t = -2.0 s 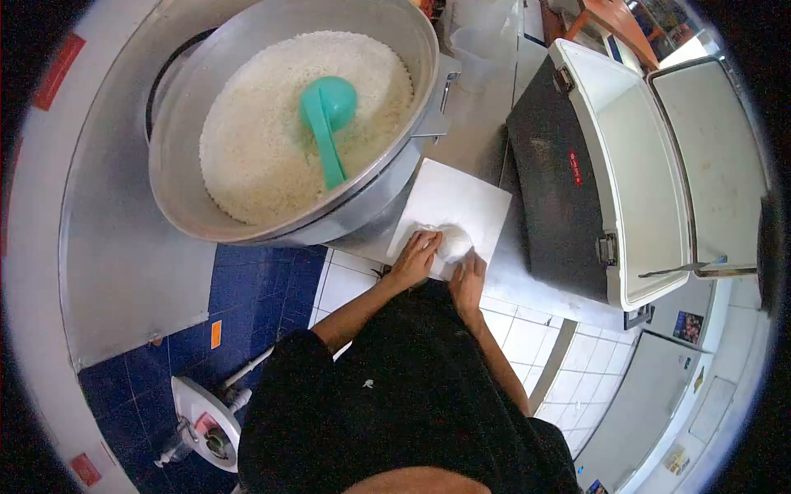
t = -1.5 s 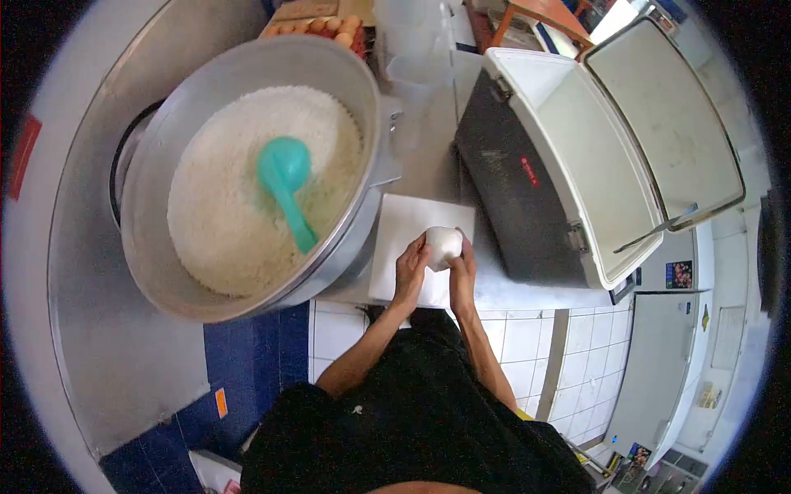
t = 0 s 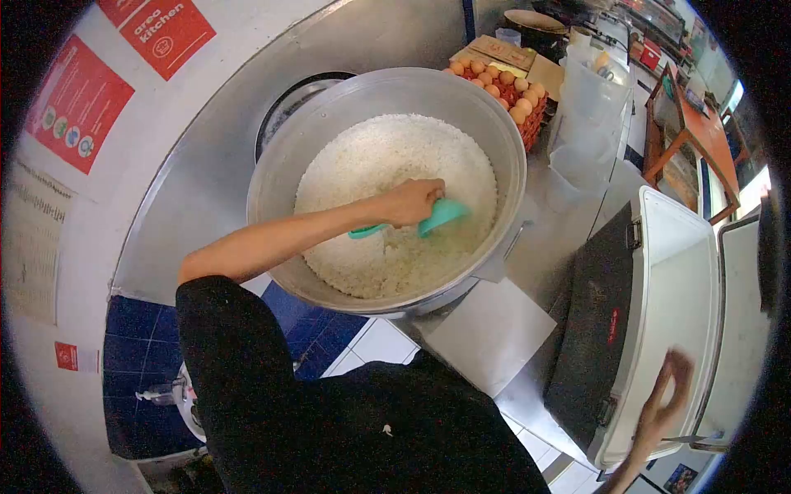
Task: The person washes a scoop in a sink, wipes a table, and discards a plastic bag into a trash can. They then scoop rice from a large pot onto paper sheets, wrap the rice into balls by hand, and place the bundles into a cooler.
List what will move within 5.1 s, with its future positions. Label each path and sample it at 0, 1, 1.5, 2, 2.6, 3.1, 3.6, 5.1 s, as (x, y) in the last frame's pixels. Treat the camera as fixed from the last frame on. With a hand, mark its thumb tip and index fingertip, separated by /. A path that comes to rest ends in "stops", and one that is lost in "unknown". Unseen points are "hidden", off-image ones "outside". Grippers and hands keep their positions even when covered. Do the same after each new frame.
teal plastic rice scoop: (435, 217) (479, 336) (491, 336) (490, 339) (484, 341) (481, 335) (355, 223) (408, 222)
left hand: (438, 197)/(439, 204) (485, 330)/(497, 340) (500, 358)/(502, 332) (496, 357)/(504, 338) (494, 357)/(499, 340) (499, 349)/(499, 336) (458, 322)/(420, 277) (513, 306)/(525, 297)
right hand: (662, 364)/(663, 355) (476, 386)/(480, 372) (478, 389)/(482, 376) (478, 388)/(481, 379) (479, 389)/(483, 378) (478, 391)/(481, 377) (488, 385)/(491, 378) (533, 339)/(538, 331)

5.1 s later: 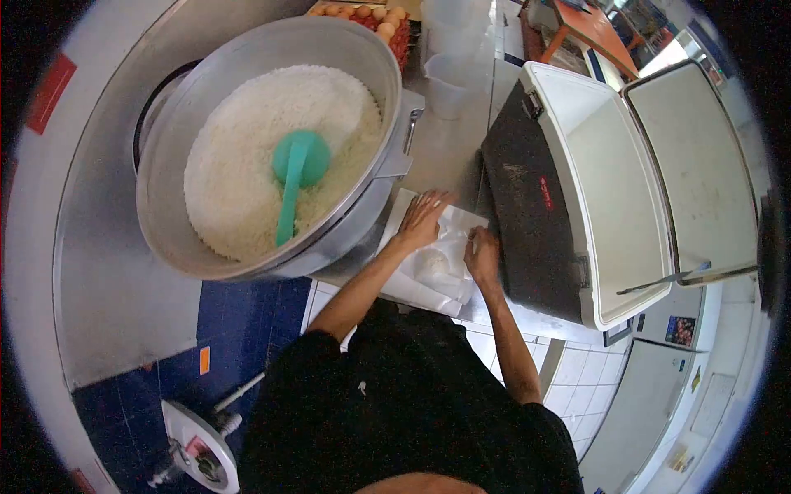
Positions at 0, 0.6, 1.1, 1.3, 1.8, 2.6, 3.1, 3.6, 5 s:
left hand: (436, 216)/(445, 203) (399, 274)/(405, 270) (403, 280)/(416, 267) (406, 280)/(417, 267) (405, 278)/(413, 268) (419, 260)/(425, 239) (415, 276)/(418, 264) (424, 247)/(421, 238) (312, 178)/(288, 164)
right hand: (470, 243)/(472, 233) (450, 297)/(446, 287) (446, 301)/(445, 285) (441, 293)/(437, 277) (443, 296)/(447, 283) (447, 277)/(472, 249) (445, 282)/(450, 273) (449, 254)/(455, 248) (553, 257)/(554, 248)

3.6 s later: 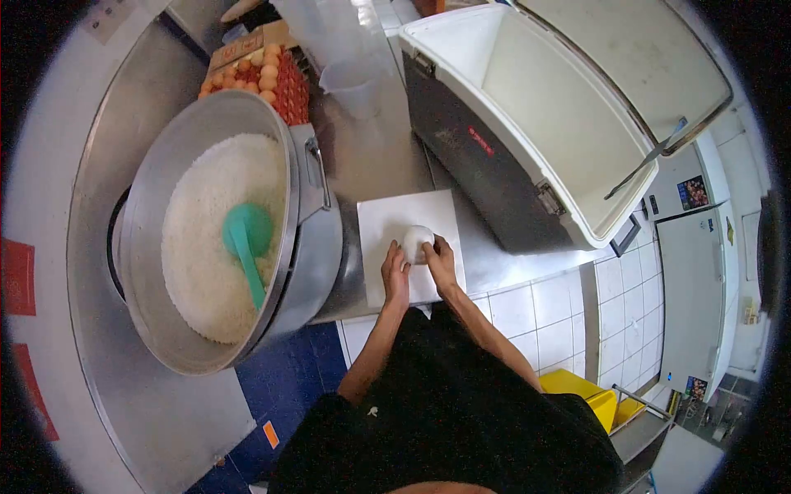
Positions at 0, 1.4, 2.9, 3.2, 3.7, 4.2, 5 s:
teal plastic rice scoop: (247, 240) (252, 242) (264, 253) (375, 282) (420, 251) (418, 247) (414, 260)
left hand: (399, 249)/(395, 240) (254, 248)/(232, 245) (243, 253)/(266, 248) (359, 259)/(396, 260) (435, 260)/(414, 238) (430, 256)/(418, 236) (427, 264)/(413, 247)
right hand: (426, 243)/(430, 234) (534, 190)/(532, 181) (438, 283)/(439, 280) (440, 299)/(435, 283) (446, 303)/(435, 290) (448, 302)/(439, 291) (449, 301)/(442, 287)

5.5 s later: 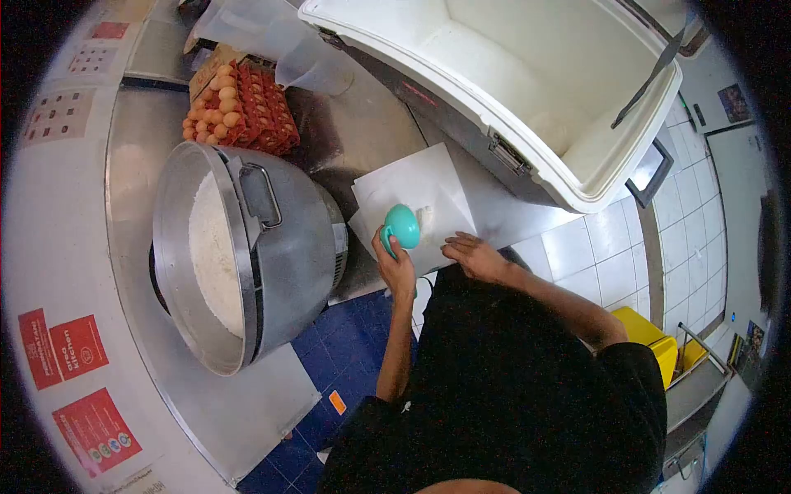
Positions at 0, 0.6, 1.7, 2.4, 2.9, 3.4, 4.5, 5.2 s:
teal plastic rice scoop: (399, 228) (405, 231) (238, 243) stops
white paper rice wrap: (417, 217) (417, 217) (412, 227) (419, 232) (415, 237) (409, 249) (407, 243) (345, 231)
left hand: (395, 236)/(384, 228) (401, 237)/(390, 228) (409, 272)/(401, 262) (376, 219)/(375, 213) (382, 214)/(379, 206) (394, 264)/(391, 253) (408, 264)/(392, 247) (337, 257)/(339, 224)
right hand: (462, 263)/(447, 250) (463, 270)/(447, 258) (451, 248)/(450, 247) (427, 194)/(423, 182) (422, 198)/(417, 192) (439, 246)/(429, 241) (427, 247)/(422, 232) (326, 254)/(345, 203)

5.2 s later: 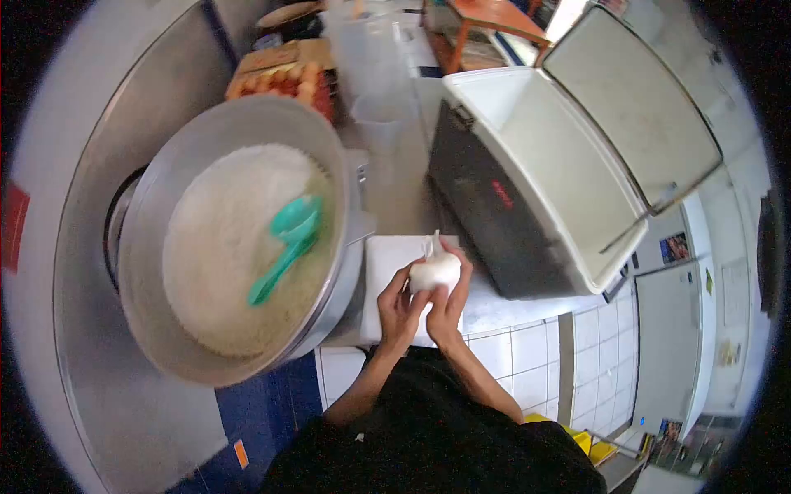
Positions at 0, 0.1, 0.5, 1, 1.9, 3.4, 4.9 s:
teal plastic rice scoop: (293, 231) (293, 231) (293, 231) (282, 211) (230, 209) (304, 290) (430, 303)
white paper rice wrap: (434, 272) (460, 284) (595, 175) (544, 233) hidden hidden hidden
left hand: (428, 290)/(421, 264) (446, 303)/(441, 266) (447, 316)/(414, 274) (290, 229)/(288, 219) (218, 196)/(219, 183) (290, 267)/(303, 274) (432, 312)/(428, 294)
right hand: (441, 281)/(451, 248) (453, 296)/(475, 250) (588, 159)/(578, 151) (530, 228)/(534, 228) (546, 175)/(543, 169) (444, 319)/(442, 319) (442, 349)/(437, 336)

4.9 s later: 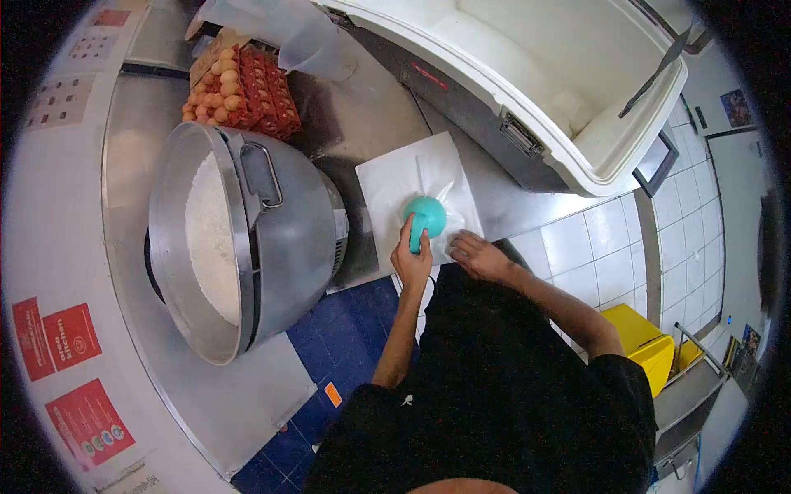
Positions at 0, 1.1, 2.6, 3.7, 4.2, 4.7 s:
teal plastic rice scoop: (424, 220) (186, 265) (238, 239) stops
white paper rice wrap: (418, 204) (418, 204) (420, 208) (418, 220) (419, 212) (423, 202)
left hand: (425, 231)/(413, 214) (185, 319)/(172, 313) (391, 223)/(390, 222) (390, 235)/(391, 228) (397, 233)/(391, 218) (397, 214)/(395, 205)
right hand: (462, 265)/(452, 251) (458, 255)/(446, 245) (441, 213)/(450, 209) (448, 228)/(436, 224) (445, 214)/(440, 202) (437, 206)/(440, 196)

